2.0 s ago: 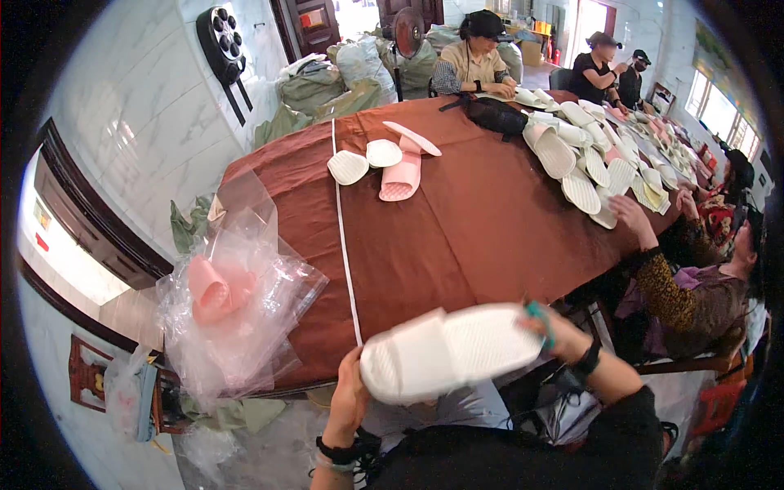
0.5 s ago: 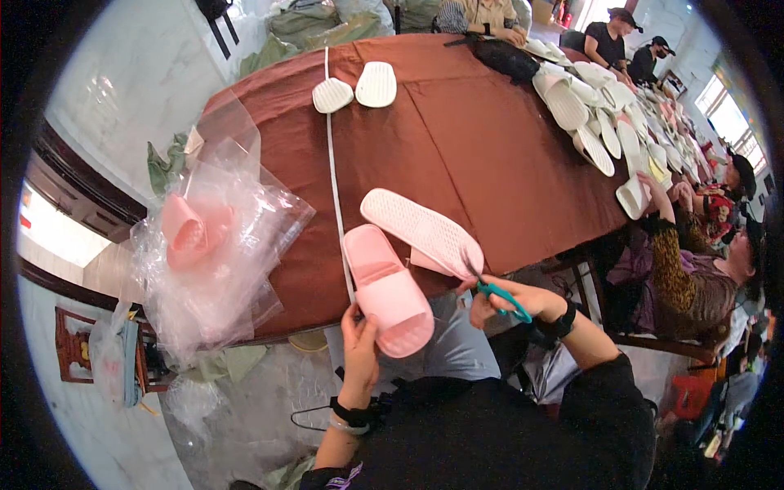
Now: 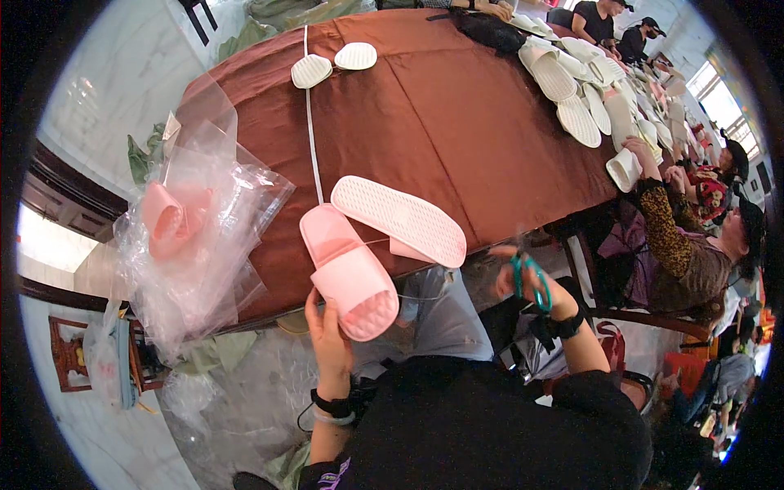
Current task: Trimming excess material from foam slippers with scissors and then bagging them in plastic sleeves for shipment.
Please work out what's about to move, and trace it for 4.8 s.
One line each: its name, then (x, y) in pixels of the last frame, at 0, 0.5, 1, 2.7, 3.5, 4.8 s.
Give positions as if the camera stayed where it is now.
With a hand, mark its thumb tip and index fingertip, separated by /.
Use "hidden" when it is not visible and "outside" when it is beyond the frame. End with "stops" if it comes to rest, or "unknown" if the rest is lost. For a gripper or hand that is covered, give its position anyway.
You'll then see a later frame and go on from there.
teal-handled scissors: (527, 272) (458, 314) (463, 236) (496, 254) (528, 226) (403, 89)
pink foam slipper: (348, 272) (327, 279) (306, 290) (344, 306) (410, 216) hidden
pink foam slipper: (399, 220) (399, 220) (393, 223) (383, 301) (462, 218) hidden
white foam slipper: (355, 56) (355, 56) (355, 56) (355, 56) (355, 56) (359, 72)
left hand: (327, 301)/(322, 285) (305, 308)/(300, 292) (298, 341)/(292, 321) (272, 305)/(288, 291) (290, 274)/(305, 279) (302, 357)/(282, 331)
right hand: (533, 269)/(494, 251) (445, 321)/(429, 317) (459, 253)/(458, 213) (470, 277)/(478, 255) (507, 223)/(517, 218) (390, 79)/(391, 80)

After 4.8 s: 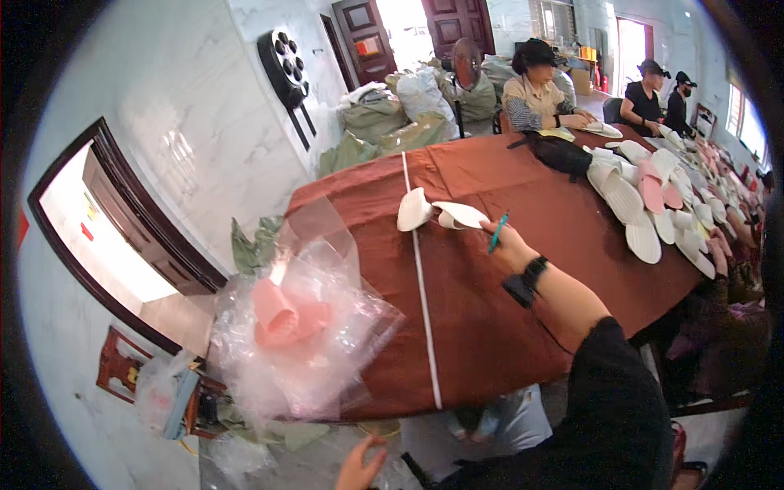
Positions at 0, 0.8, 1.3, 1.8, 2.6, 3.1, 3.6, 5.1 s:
teal-handled scissors: (497, 233) (561, 430) (534, 374) (539, 410) (578, 364) (636, 330) (605, 360) (611, 244)
white foam slipper: (413, 209) (465, 320) (448, 348) (451, 352) (446, 363) (409, 341) (409, 403) hidden
white foam slipper: (461, 216) (541, 318) (541, 318) (541, 318) (541, 318) (618, 264) (540, 376) hidden
left hand: (389, 454)/(375, 430) (466, 351)/(479, 333) (439, 392)/(454, 367) (439, 392)/(452, 370) (409, 412)/(399, 391) (377, 398)/(384, 386) (352, 428)/(347, 424) (277, 383)/(257, 366)
right hand: (487, 223)/(488, 224) (555, 433)/(541, 417) (525, 370)/(509, 390) (532, 415)/(521, 407) (565, 356)/(570, 349) (641, 317)/(637, 311) (596, 359)/(585, 353) (607, 223)/(598, 221)

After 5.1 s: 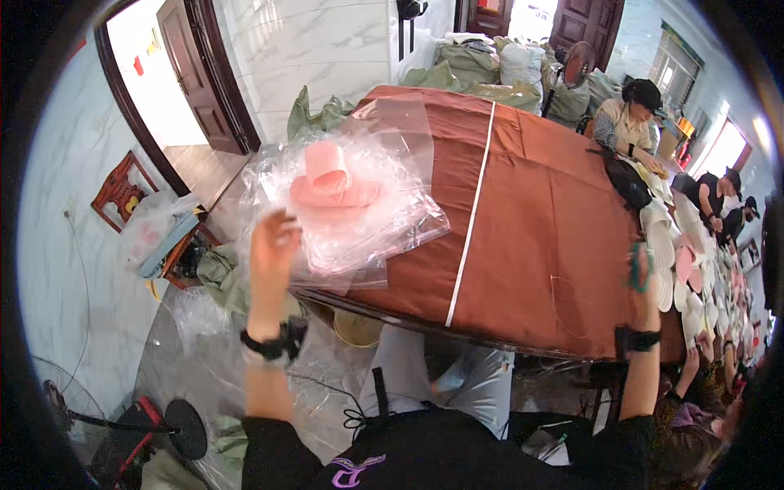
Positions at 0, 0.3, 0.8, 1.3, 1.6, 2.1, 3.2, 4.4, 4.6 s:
teal-handled scissors: (637, 265) (534, 268) (548, 313) (525, 315) (499, 323) (506, 310) (487, 307) (444, 324) (454, 327)
pink foam slipper: (326, 168) (324, 169) (382, 136) (474, 234) (451, 270) (428, 283) (412, 280) (343, 343) (327, 341)
pink foam slipper: (348, 195) (348, 195) (439, 175) (482, 304) stops
few clear plastic sleeves: hidden hidden (440, 177) (546, 237) stops
left hand: (300, 238)/(285, 215) (318, 172)/(302, 165) (364, 134)/(370, 116) (445, 233)/(463, 200) (410, 275)/(438, 239) (383, 300)/(407, 253) (369, 300)/(383, 258) (306, 363)/(326, 333) (294, 363)/(310, 340)
right hand: (642, 245)/(635, 241) (523, 267)/(521, 253) (545, 308)/(532, 296) (535, 295)/(501, 319) (511, 299)/(472, 328) (510, 285)/(486, 299) (491, 280)/(453, 313) (437, 341)/(431, 332) (445, 338)/(442, 329)

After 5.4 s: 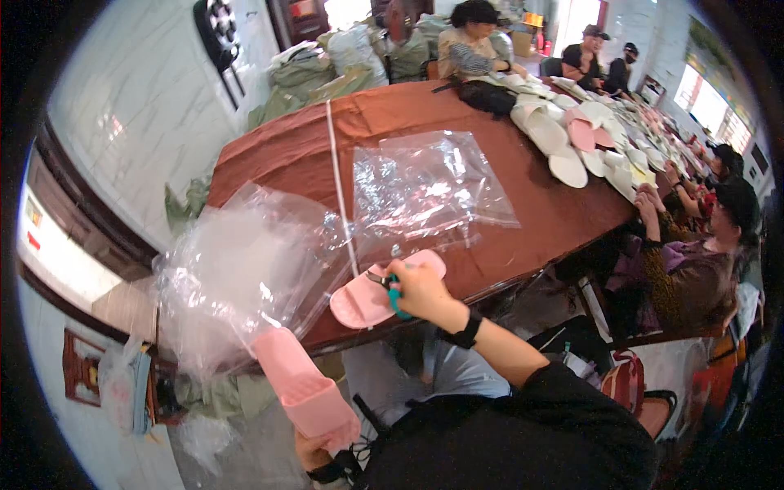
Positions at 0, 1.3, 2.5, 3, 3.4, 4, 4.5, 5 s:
teal-handled scissors: (391, 288) (469, 361) (524, 180) (483, 192) (442, 192) (378, 195) (322, 218) (252, 255)
pink foam slipper: (306, 390) (399, 368) hidden hidden hidden hidden hidden hidden
pink foam slipper: (382, 292) (446, 323) hidden hidden hidden hidden hidden hidden
few clear plastic sleeves: (429, 186) (429, 186) (429, 186) (412, 202) (406, 195) (317, 227) hidden hidden
stack of clear plastic sleeves: (247, 272) (247, 272) (247, 272) (247, 272) (247, 272) (237, 274) (239, 283) (229, 286)
left hand: (317, 438)/(306, 401) (356, 370)/(377, 342) (208, 335)/(197, 320) (368, 187)/(361, 202) (355, 202)/(357, 200) (215, 296)/(198, 292) (162, 351)/(163, 359) (168, 326)/(189, 327)
right hand: (386, 293)/(388, 272) (462, 329)/(440, 319) (516, 173)/(527, 173) (473, 202)/(483, 179) (449, 219)/(452, 213) (369, 196)/(378, 187) (309, 228)/(327, 203) (252, 269)/(246, 250)

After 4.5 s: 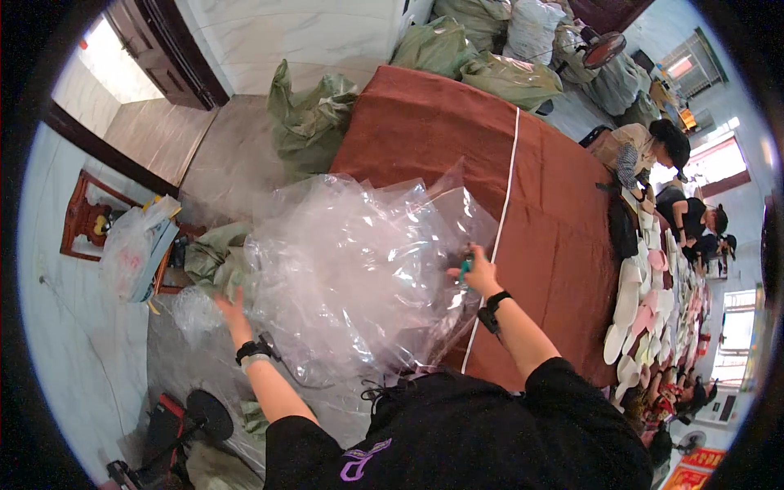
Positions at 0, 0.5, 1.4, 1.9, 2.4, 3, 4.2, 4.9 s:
teal-handled scissors: (466, 266) (397, 273) (471, 269) (416, 263) (419, 267) (490, 292) hidden hidden
stack of clear plastic sleeves: (358, 272) (351, 277) (367, 274) (349, 264) (350, 265) (352, 254) (584, 301) (696, 320)
left hand: (231, 293)/(222, 289) (267, 299)/(285, 295) (293, 308)/(263, 303) (294, 287)/(274, 284) (320, 306)/(316, 310) (323, 297)/(321, 289) (528, 309)/(524, 301) (656, 315)/(656, 301)
right hand: (452, 270)/(475, 249) (390, 288)/(392, 265) (461, 272)/(476, 256) (407, 271)/(426, 252) (408, 270)/(431, 252) (485, 291)/(496, 284) (557, 330)/(552, 325) (630, 350)/(627, 357)

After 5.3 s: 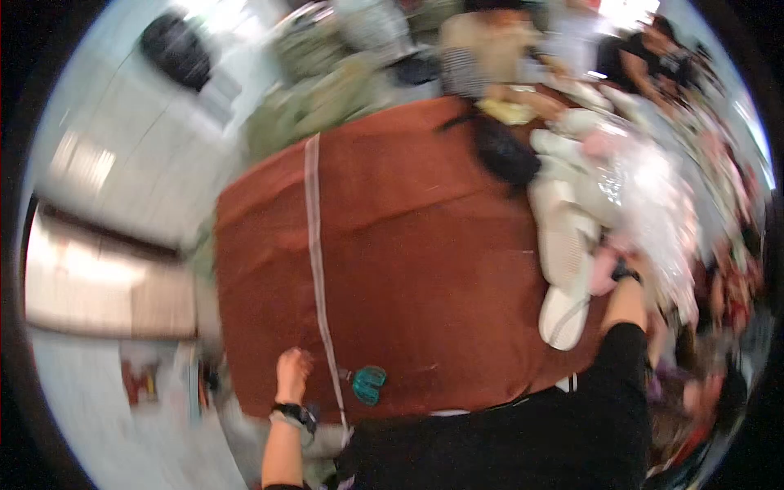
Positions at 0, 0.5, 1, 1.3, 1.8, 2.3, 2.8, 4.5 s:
teal-handled scissors: (365, 383) (365, 383) (365, 383) (359, 384) (283, 381) stops
stack of clear plastic sleeves: (649, 208) (638, 206) (621, 196) (621, 196) (621, 196) (621, 196) (621, 196) hidden
green woven sack: (197, 265) (197, 265) (197, 265) (197, 265) (197, 265) (197, 265) (197, 265) (151, 237)
left hand: (299, 352)/(300, 351) outside (258, 455)/(262, 452) (283, 485)/(288, 481) (284, 478)/(292, 475) (231, 470)/(232, 467) (172, 340)/(174, 340) (137, 225)/(143, 221)
right hand: (621, 253)/(629, 251) (606, 268)/(610, 255) (460, 323)/(468, 302) (375, 387)/(381, 359) (275, 371)/(270, 350) (216, 350)/(210, 332) (166, 301)/(177, 283) (51, 283)/(57, 271)

